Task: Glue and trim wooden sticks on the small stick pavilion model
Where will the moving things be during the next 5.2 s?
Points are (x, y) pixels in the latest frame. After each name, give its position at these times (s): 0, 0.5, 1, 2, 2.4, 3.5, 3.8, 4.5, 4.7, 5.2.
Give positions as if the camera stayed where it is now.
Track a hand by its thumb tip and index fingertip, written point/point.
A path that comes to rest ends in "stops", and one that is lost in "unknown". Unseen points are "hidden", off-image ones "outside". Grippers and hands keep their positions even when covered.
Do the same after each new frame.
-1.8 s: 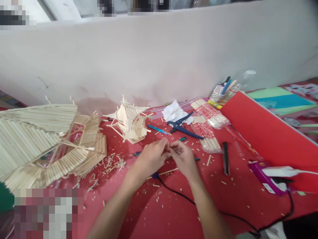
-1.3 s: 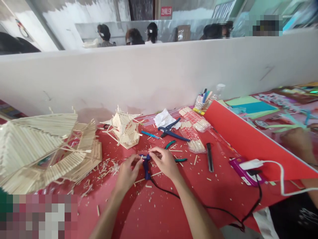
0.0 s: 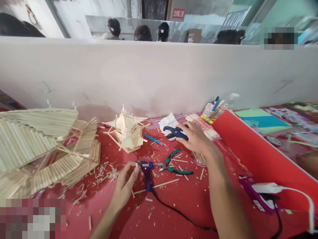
dark blue cutting pliers: (178, 133) (139, 165) (135, 164) (131, 164) (128, 165) (128, 164) (128, 164) (164, 147) (174, 137) (173, 137)
short wooden stick: (137, 164) (131, 166) (128, 163) (123, 162) (120, 160) (120, 160) (121, 160) (125, 161) (130, 163) (130, 163)
left hand: (139, 167)/(140, 173) (132, 168)/(134, 171) (130, 163)/(130, 170) (125, 162)/(125, 169) (122, 161)/(122, 169) (122, 161)/(123, 169) (122, 161)/(122, 168) (126, 162)/(128, 164) (129, 165)/(132, 161) (131, 167)/(131, 162)
right hand: (177, 138)/(175, 129) (143, 170)/(145, 169) (139, 169)/(139, 167) (132, 167)/(137, 167) (128, 167)/(133, 170) (130, 164)/(136, 167) (130, 164)/(136, 167) (164, 150)/(171, 150) (172, 141)/(179, 137) (168, 141)/(171, 135)

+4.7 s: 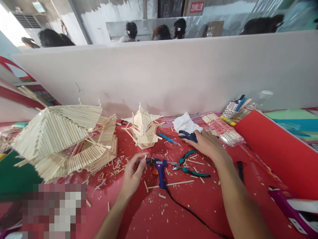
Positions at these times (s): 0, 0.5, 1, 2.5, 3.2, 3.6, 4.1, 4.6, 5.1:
short wooden stick: (145, 157) (146, 158) (147, 161) (153, 167) (154, 169) (168, 156) (164, 148) (165, 146) (166, 144)
left hand: (145, 159)/(147, 156) (147, 161)/(146, 157) (151, 164)/(148, 159) (152, 167)/(150, 172) (153, 167)/(151, 173) (132, 152)/(131, 154) (140, 156)/(140, 163) (170, 148)/(166, 157) (168, 146)/(166, 158)
right hand: (187, 141)/(195, 137) (183, 140)/(186, 134) (148, 162)/(148, 168) (153, 169)/(155, 172) (156, 172)/(161, 175) (167, 157)/(169, 159) (162, 151)/(164, 151) (163, 143)/(164, 145) (164, 141)/(164, 143)

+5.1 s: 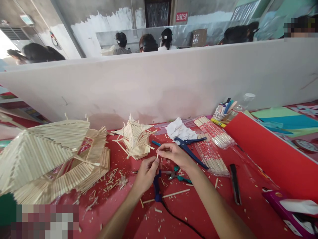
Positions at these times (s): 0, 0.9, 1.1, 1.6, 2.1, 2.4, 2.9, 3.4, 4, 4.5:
light blue pen: (157, 143) (157, 143) (157, 143) (157, 143) (157, 143) (157, 143) (157, 143) (160, 145) (164, 141) (164, 137)
short wooden stick: (158, 155) (151, 152) stops
left hand: (160, 158)/(159, 170) (153, 154)/(153, 167) (153, 154)/(153, 167) (152, 153)/(153, 166) stops
right hand: (156, 153)/(157, 154) (150, 153)/(152, 157) (149, 153)/(152, 157) (150, 153)/(152, 157) (170, 151)/(169, 152) (170, 160)/(170, 161) (184, 149)/(184, 149) (167, 150)/(165, 149) (167, 145)/(167, 146) (165, 141)/(165, 146)

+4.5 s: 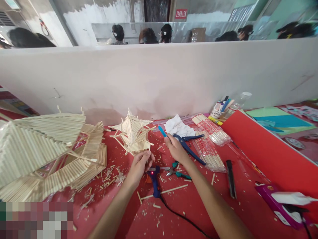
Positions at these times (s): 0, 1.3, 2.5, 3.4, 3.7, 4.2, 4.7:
light blue pen: (163, 133) (166, 143) (165, 142) (169, 146) (165, 149) (169, 148) (172, 145)
short wooden stick: (150, 149) (149, 149) (149, 149) (150, 148) (155, 152) (158, 152) (160, 154)
left hand: (152, 150)/(154, 160) (152, 150)/(154, 160) (152, 150)/(154, 161) (152, 151)/(154, 162) (157, 155)/(158, 166) (160, 157)/(161, 168) (163, 158)/(164, 170)
right hand: (164, 137)/(164, 143) (157, 145)/(155, 145) (156, 145)/(155, 145) (166, 149)/(161, 149) (167, 156)/(160, 153) (165, 153)/(165, 152) (166, 154)/(171, 150)

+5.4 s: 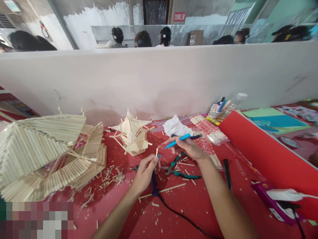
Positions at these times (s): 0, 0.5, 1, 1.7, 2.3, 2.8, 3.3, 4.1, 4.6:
light blue pen: (177, 141) (172, 148) (171, 149) (174, 151) (159, 166) (161, 153) (165, 146) stops
short wooden stick: (157, 153) (158, 154) (158, 154) (163, 158) (143, 170) (153, 153) (160, 156) (159, 160) (158, 162)
left hand: (159, 157)/(159, 169) (158, 158)/(157, 171) (159, 158)/(157, 171) (163, 161)/(162, 174) (143, 174)/(148, 182) (153, 157)/(153, 170) (160, 160)/(158, 171) (162, 162)/(158, 159) (162, 166)/(161, 159)
right hand: (174, 140)/(166, 146) (168, 150)/(165, 151) (166, 153)/(165, 154) (164, 155)/(164, 162) (152, 184)/(153, 176) (155, 157)/(158, 161) (160, 149)/(158, 150) (160, 157)/(159, 152) (180, 173)/(171, 152)

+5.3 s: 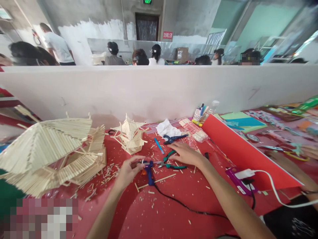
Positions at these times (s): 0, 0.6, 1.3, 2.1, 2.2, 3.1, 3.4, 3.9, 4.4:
dark blue cutting pliers: (172, 139) (168, 139) (157, 152) (151, 158) (151, 158) (150, 158) (149, 159) (149, 159) (146, 160)
left hand: (146, 164)/(145, 159) (143, 164)/(143, 157) (142, 163)/(142, 156) (143, 165)/(145, 158) (143, 165)/(145, 158) (141, 164)/(145, 158) (141, 164)/(144, 158) (140, 164)/(144, 157) (136, 164)/(143, 158)
right hand: (170, 157)/(166, 146) (173, 143)/(173, 136) (162, 157)/(160, 154) (154, 163)/(154, 163) (153, 163)/(153, 162) (152, 164)/(152, 161) (151, 164)/(150, 161) (150, 164)/(154, 162) (146, 163)/(153, 160)

